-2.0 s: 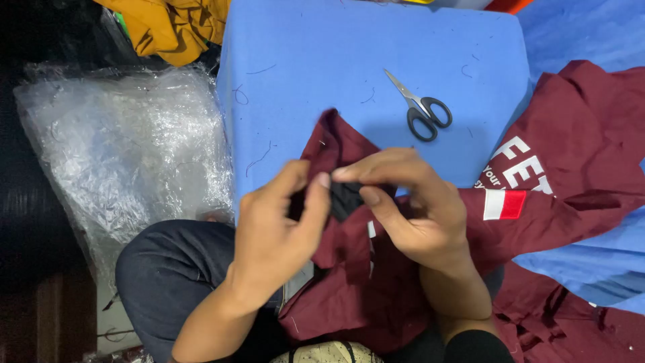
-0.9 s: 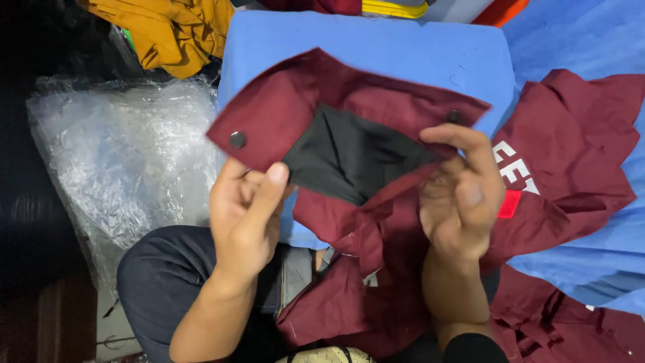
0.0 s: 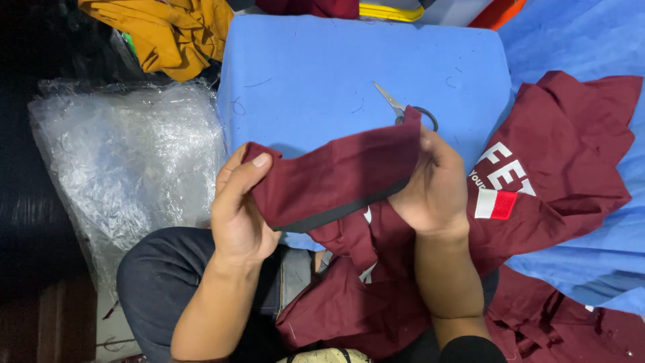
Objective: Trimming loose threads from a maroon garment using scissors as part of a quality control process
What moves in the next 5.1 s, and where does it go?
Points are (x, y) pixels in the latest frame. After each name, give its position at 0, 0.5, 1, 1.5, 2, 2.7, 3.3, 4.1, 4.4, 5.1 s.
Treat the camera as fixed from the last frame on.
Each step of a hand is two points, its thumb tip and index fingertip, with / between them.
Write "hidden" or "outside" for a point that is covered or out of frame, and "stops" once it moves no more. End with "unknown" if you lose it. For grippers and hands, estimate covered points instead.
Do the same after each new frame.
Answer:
maroon work shirt: (395, 237) (396, 233) (385, 227) (389, 257) (388, 262) (398, 233) (391, 236) (385, 243) (384, 252) (378, 250)
left hand: (266, 167)/(264, 171) (288, 210)/(307, 167) (313, 187)/(316, 215) (303, 174)/(317, 189) (306, 176)/(318, 195) (260, 196)/(246, 205) (219, 167)/(228, 127) (300, 179)/(299, 175) (287, 169)/(285, 170) (309, 189)/(298, 198)
right hand: (412, 138)/(419, 142) (431, 133)/(422, 123) (402, 127)/(406, 102) (333, 193)/(332, 174) (337, 185)/(323, 190) (377, 167)/(378, 151) (376, 152)/(375, 151) (359, 165)/(363, 175) (335, 198)/(334, 184) (339, 185)/(335, 179)

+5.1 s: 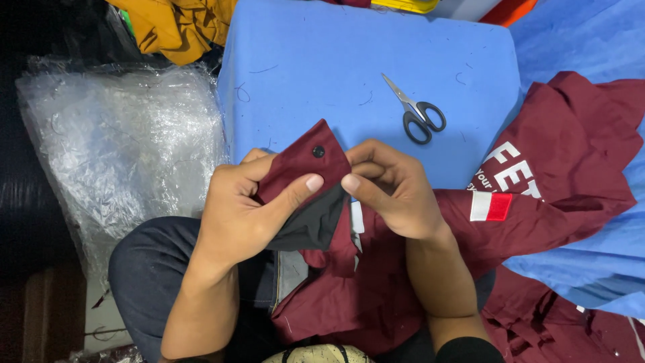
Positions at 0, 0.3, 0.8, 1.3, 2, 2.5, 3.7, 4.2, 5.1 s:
maroon work shirt: (385, 247) (381, 249) (381, 242) (385, 242) (398, 233) (397, 227) (405, 222) (395, 206) (398, 186)
left hand: (316, 182)/(305, 191) (321, 184)/(302, 195) (305, 170)/(301, 169) (330, 211)/(319, 190) (304, 200)/(317, 182) (264, 141)/(267, 133) (337, 189)/(355, 208) (315, 169)/(301, 165) (303, 204)/(266, 209)
right hand: (347, 179)/(342, 173) (343, 184)/(341, 184) (372, 156)/(386, 183) (407, 136)/(404, 140) (466, 104)/(448, 123) (405, 130)/(405, 152) (443, 158)/(410, 148) (431, 131)/(391, 137) (406, 139)/(388, 127)

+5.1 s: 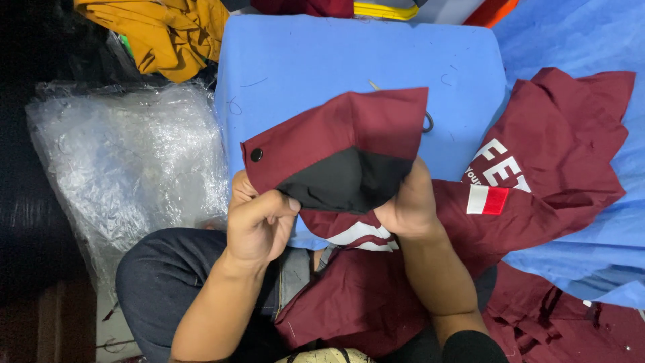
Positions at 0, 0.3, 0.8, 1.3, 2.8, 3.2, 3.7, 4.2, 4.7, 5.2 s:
maroon work shirt: (388, 187) (385, 187) (379, 185) (384, 193) (433, 207) (437, 210) (433, 210) (400, 201) (397, 203) (395, 205)
black-handled scissors: (426, 119) (426, 119) (426, 119) (426, 119) (426, 119) (426, 119) (426, 119) (426, 119) (428, 128) (451, 132)
left hand: (296, 208)/(261, 214) (292, 219)/(295, 180) (311, 198)/(312, 201) (291, 200)/(281, 215) (303, 174)/(294, 150) (304, 178)/(301, 154) (322, 180)/(328, 170) (308, 169)/(305, 161) (303, 180)/(300, 168) (303, 179)/(304, 166)
right hand: (395, 140)/(377, 130) (402, 137)/(386, 130) (422, 128)/(407, 129) (451, 112)/(435, 126) (326, 185)/(329, 174) (338, 174)/(338, 174) (329, 182)/(338, 181) (429, 116)/(431, 118) (435, 151)/(442, 135) (455, 139)/(482, 126)

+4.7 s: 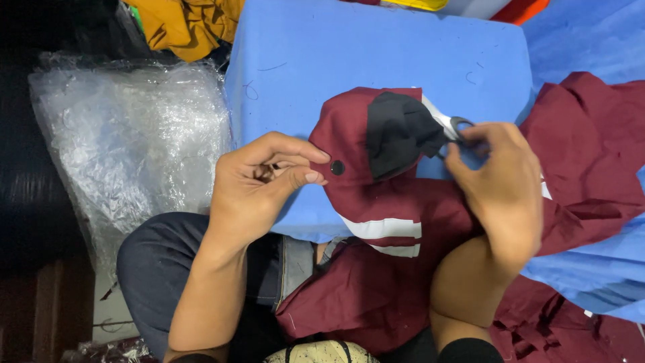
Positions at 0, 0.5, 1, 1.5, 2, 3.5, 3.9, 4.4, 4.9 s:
maroon work shirt: (418, 202) (416, 204) (404, 208) (405, 207) (405, 207) (412, 202) stops
black-handled scissors: (448, 126) (476, 131) (391, 176) (394, 174) (394, 175) (458, 107) stops
left hand: (320, 171)/(318, 159) (320, 171)/(323, 157) (315, 158)/(326, 163) (319, 163)/(332, 166) (318, 163)/(333, 167) (322, 172)/(296, 81) (331, 168)/(325, 146) (185, 115)/(204, 124) (295, 151)/(292, 146)
right hand: (454, 150)/(462, 134) (480, 139)/(512, 127) (410, 187)/(432, 164) (412, 183)/(434, 166) (412, 179)/(434, 165) (419, 132)/(427, 141) (420, 128)/(426, 133) (420, 127)/(426, 134) (435, 116)/(439, 124)

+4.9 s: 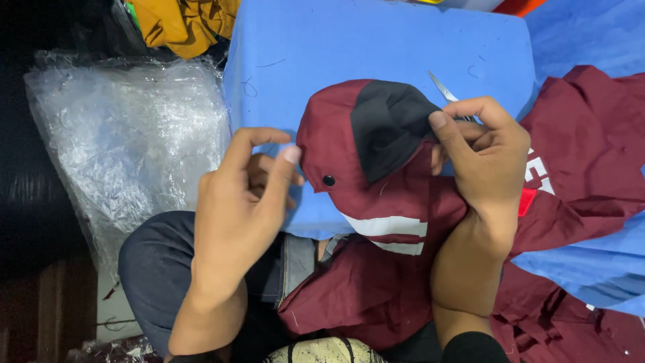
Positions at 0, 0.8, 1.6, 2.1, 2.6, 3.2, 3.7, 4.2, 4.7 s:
maroon work shirt: (413, 200) (406, 194) (412, 239) (417, 230) (414, 215) (466, 206) (443, 199) (412, 207) (406, 210)
left hand: (294, 152)/(291, 146) (303, 187)/(328, 162) (347, 250)/(343, 212) (319, 194)/(289, 221) (272, 170)/(263, 166) (304, 174)/(179, 81) (319, 166)/(334, 163) (342, 196)/(379, 162) (325, 177)/(337, 157)
right hand: (437, 114)/(440, 121) (405, 143)/(392, 107) (391, 170)/(388, 142) (423, 170)/(420, 175) (447, 134)/(437, 143) (359, 195)/(346, 183) (329, 249)/(341, 244) (402, 241)/(428, 212) (402, 227)/(424, 229)

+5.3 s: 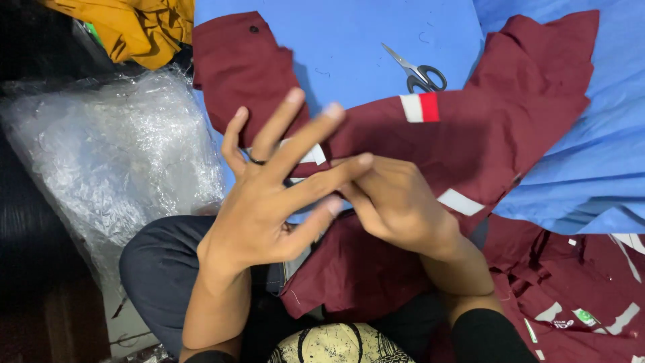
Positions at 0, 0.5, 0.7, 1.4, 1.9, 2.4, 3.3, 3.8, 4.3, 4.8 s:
maroon work shirt: (423, 156) (413, 125) (413, 124) (407, 120) (387, 182) (377, 164) (356, 141) (366, 144) (354, 154) (347, 157)
left hand: (337, 192)/(367, 163) (202, 112)/(211, 119) (255, 149)/(295, 130) (235, 114)/(243, 109) (239, 132)/(220, 185) (263, 130)/(267, 129) (258, 133)/(269, 130) (255, 133)/(267, 121) (260, 127)/(262, 135) (259, 129)/(261, 130)
right hand: (342, 182)/(333, 168) (373, 188)/(376, 157) (355, 154)/(339, 143) (348, 183)/(353, 160) (340, 136)/(360, 137) (280, 303)/(252, 256) (306, 189)/(299, 179) (291, 182)/(284, 173) (299, 232)/(303, 224) (310, 328)/(300, 311)

